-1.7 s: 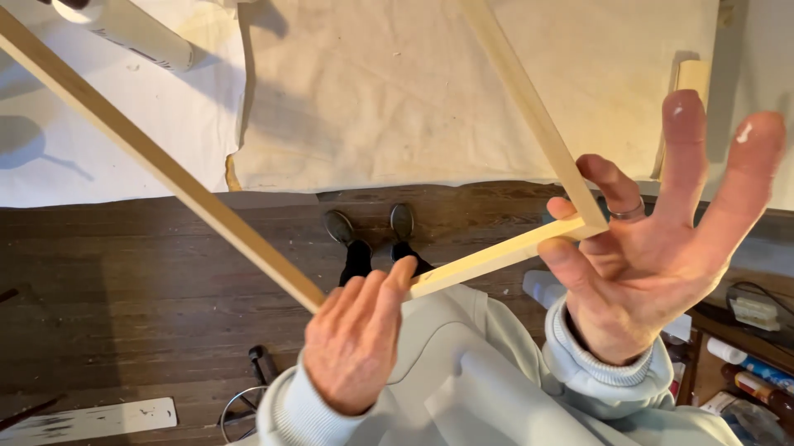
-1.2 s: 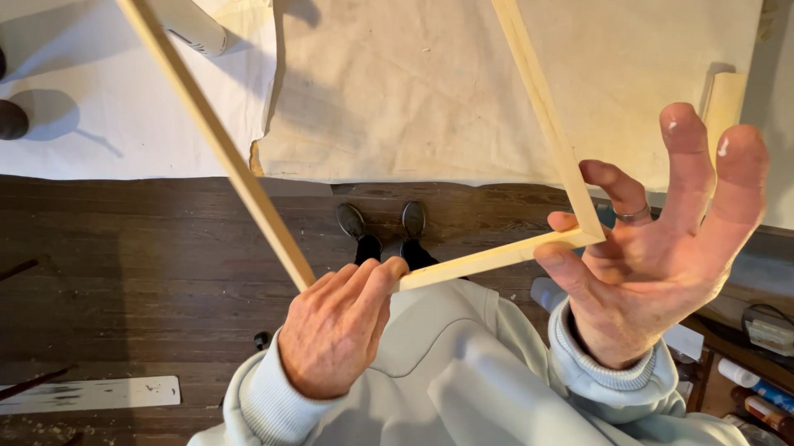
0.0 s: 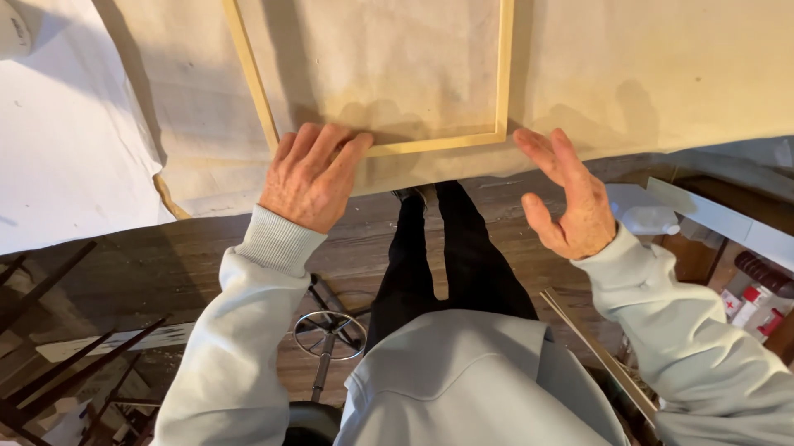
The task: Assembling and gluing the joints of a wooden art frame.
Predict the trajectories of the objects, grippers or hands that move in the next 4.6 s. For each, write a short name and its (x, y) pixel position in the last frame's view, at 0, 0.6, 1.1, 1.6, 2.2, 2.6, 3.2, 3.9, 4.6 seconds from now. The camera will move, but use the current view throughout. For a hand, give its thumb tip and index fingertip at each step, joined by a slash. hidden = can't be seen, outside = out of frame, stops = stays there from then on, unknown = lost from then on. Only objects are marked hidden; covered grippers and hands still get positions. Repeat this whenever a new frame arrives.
rectangular wooden frame: (372, 43) outside outside outside (489, 38) (485, 51) (488, 56) (480, 57) (477, 55)
left hand: (345, 148)/(365, 139) (354, 177)/(368, 163) (360, 176)/(378, 156) (408, 178)/(428, 158) (455, 159)/(466, 145) (452, 154)/(461, 140) (456, 157)/(463, 142) (446, 155)/(456, 139) (442, 152)/(452, 138)
right hand: (523, 198)/(553, 127) (504, 202)/(516, 145) (525, 199)/(538, 146) (562, 224)/(592, 176) (557, 231)/(603, 182) (561, 211)/(570, 171) (566, 221)/(570, 170) (562, 202)/(556, 166) (566, 197)/(551, 171)

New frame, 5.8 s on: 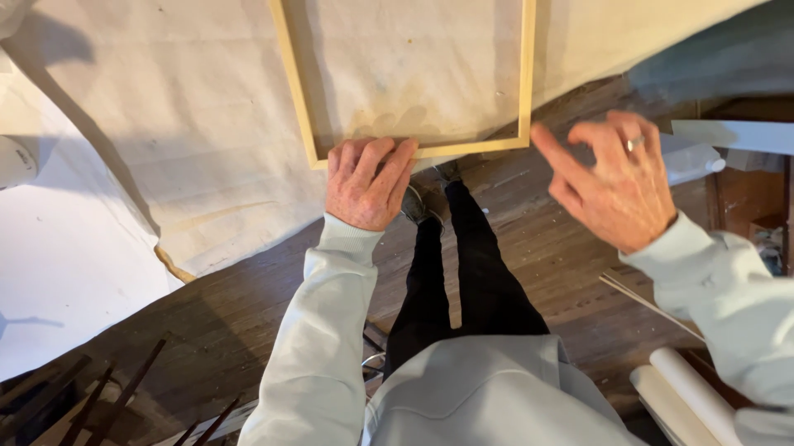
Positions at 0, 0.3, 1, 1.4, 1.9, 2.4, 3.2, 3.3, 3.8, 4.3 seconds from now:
rectangular wooden frame: (409, 50) (414, 50) (412, 47) (413, 49) (412, 51) (407, 51) (408, 43) (410, 38) outside (380, 63)
left hand: (410, 155)/(412, 138) (412, 155)/(414, 139) (409, 157)/(412, 140) (409, 156)/(413, 139) (406, 157)/(411, 139) (406, 158)/(409, 140) (407, 156)/(410, 139) (408, 156)/(411, 139) (504, 23)/outside (372, 195)/(388, 171)
right hand: (565, 156)/(535, 127) (559, 160)/(525, 136) (570, 145)/(537, 122) (560, 158)/(526, 134) (562, 155)/(528, 128) (561, 162)/(524, 135) (562, 180)/(540, 143) (576, 180)/(565, 136) (582, 207)/(597, 153) (618, 210)/(630, 164)

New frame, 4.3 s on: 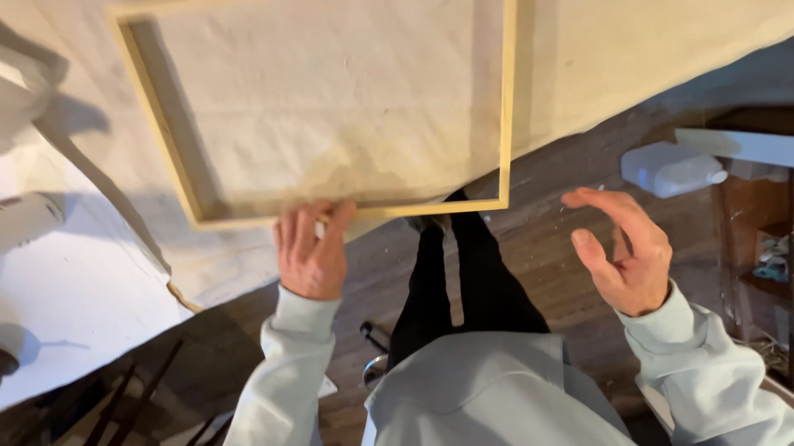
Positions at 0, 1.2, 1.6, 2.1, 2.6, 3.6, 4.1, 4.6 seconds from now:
rectangular wooden frame: (333, 105) (341, 79) (341, 79) (341, 79) (356, 85) (357, 98) (358, 101) (356, 90)
white glue bottle with brown nozzle: (25, 221) (25, 221) (73, 277) (672, 227) (710, 162) (680, 161) (673, 165) (717, 187)
left hand: (340, 223)/(353, 200) (24, 207)/outside outside (539, 314)/(521, 259) (442, 194)/(442, 152) (445, 186)/(446, 146) (445, 185)/(446, 147) (449, 203)/(440, 154)
right hand: (578, 237)/(587, 193) (570, 273)/(521, 229) (334, 320)/(300, 300) (676, 255)/(658, 169) (714, 173)/(772, 105) (669, 166)/(750, 111) (659, 169)/(741, 111) (704, 192)/(792, 125)

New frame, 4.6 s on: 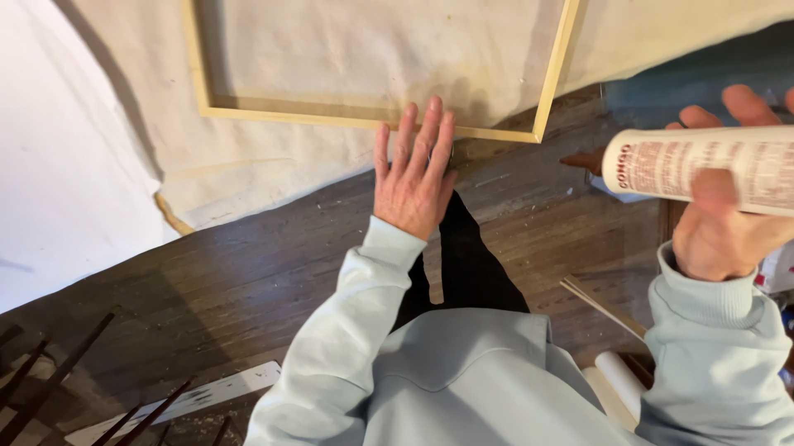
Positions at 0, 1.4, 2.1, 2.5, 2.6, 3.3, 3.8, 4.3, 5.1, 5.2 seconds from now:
rectangular wooden frame: (378, 35) (374, 50) (374, 50) (374, 50) (374, 50) (374, 67) (372, 73) (379, 63) (413, 86) (429, 82)
white glue bottle with brown nozzle: (707, 167) outside outside outside stops
left hand: (446, 175)/(450, 119) outside outside (179, 261)/(132, 264) (358, 219)/(346, 196) (426, 154)/(433, 144) (423, 156)/(430, 146) (430, 161)/(438, 141) (467, 218)/(494, 197) (457, 209)/(480, 191)
right hand: (697, 170)/(783, 107) outside (394, 295)/(393, 267) (526, 236)/(552, 178) (525, 229)/(544, 166) (534, 223)/(541, 164) (540, 229)/(539, 168) (586, 267)/(597, 198) (614, 250)/(608, 192) (599, 252)/(593, 196)

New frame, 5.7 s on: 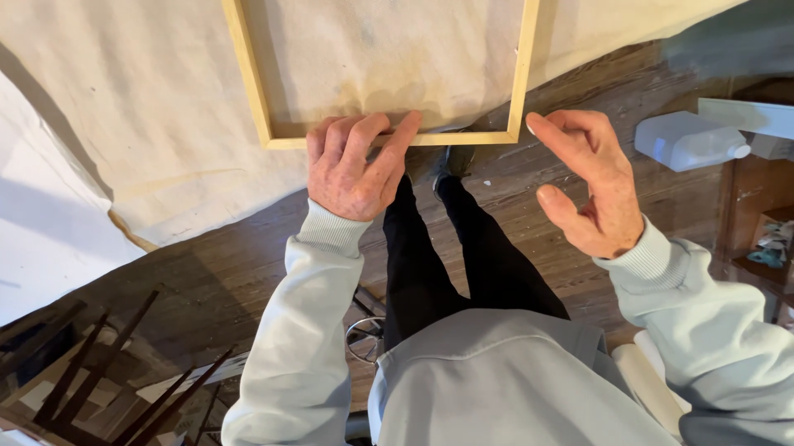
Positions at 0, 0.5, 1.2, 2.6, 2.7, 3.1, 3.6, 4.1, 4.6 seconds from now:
rectangular wooden frame: (385, 43) (378, 51) (379, 55) (377, 47) (381, 50) (380, 44) (363, 22) outside outside
left hand: (395, 138)/(413, 112) (402, 131)/(409, 112) (400, 132)/(406, 111) (400, 132)/(405, 112) (401, 133)/(405, 112) (399, 135)/(405, 112) (439, 65)/(427, 21) (440, 94)/(464, 38) (324, 149)/(351, 114)
right hand: (537, 194)/(531, 126) (518, 182)/(507, 126) (544, 162)/(514, 144) (528, 189)/(536, 122) (523, 190)/(535, 126) (546, 204)/(563, 137) (560, 214)/(573, 122) (614, 224)/(619, 134) (624, 222)/(615, 140)

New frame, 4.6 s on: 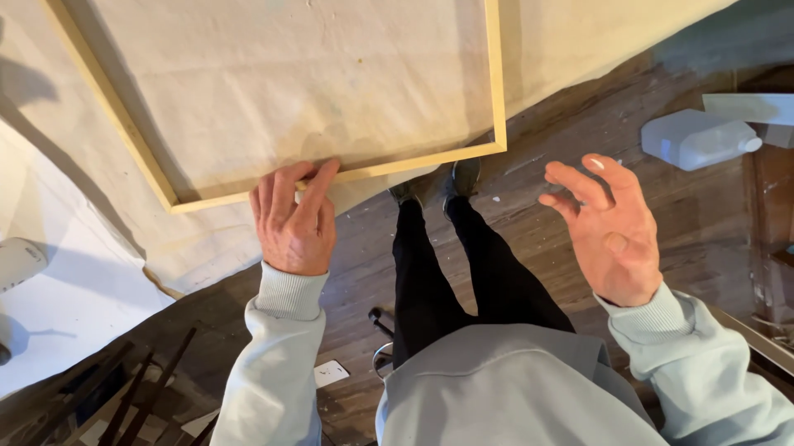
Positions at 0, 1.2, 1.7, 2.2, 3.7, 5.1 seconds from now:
rectangular wooden frame: (292, 62) (287, 92) (283, 95) (279, 90) (287, 96) (290, 91)
left hand: (316, 193)/(335, 161) (391, 153)/(391, 134) stops
right hand: (608, 243)/(593, 160) (516, 203)/(503, 139) (516, 191)/(496, 138) (548, 170)/(526, 131) (519, 168)/(496, 133) (524, 174)/(482, 135)

